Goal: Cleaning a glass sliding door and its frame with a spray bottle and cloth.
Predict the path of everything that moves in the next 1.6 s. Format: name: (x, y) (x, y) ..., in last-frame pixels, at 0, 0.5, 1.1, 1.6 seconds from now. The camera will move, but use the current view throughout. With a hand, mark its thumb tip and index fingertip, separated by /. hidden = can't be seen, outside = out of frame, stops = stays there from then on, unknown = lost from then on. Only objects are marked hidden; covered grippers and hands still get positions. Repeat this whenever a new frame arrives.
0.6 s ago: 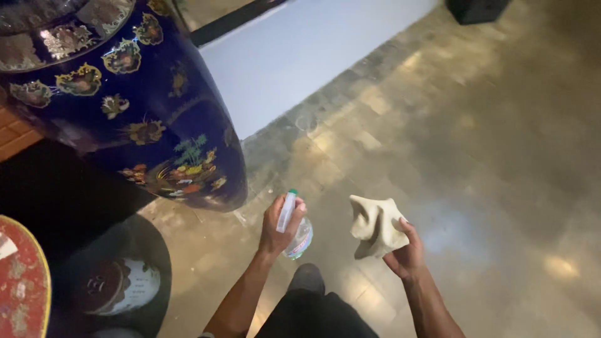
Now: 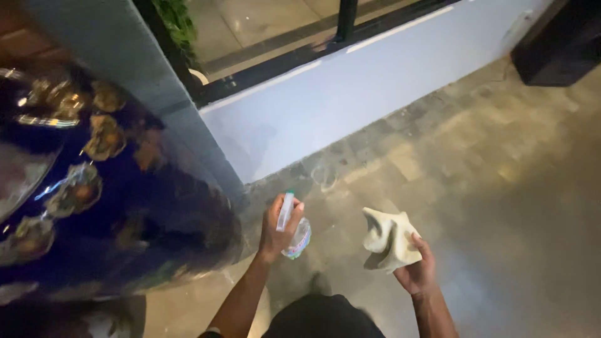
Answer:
clear spray bottle with green nozzle: (291, 226) (306, 118) (293, 55) (265, 20)
pale yellow cloth: (390, 239) (371, 134) (332, 63) (317, 51)
left hand: (301, 208)/(298, 208) (310, 104)/(307, 105) (296, 44)/(292, 47) (272, 11)/(266, 12)
right hand: (415, 236)/(395, 224) (389, 121)/(371, 123) (344, 48)/(328, 55) (330, 36)/(317, 44)

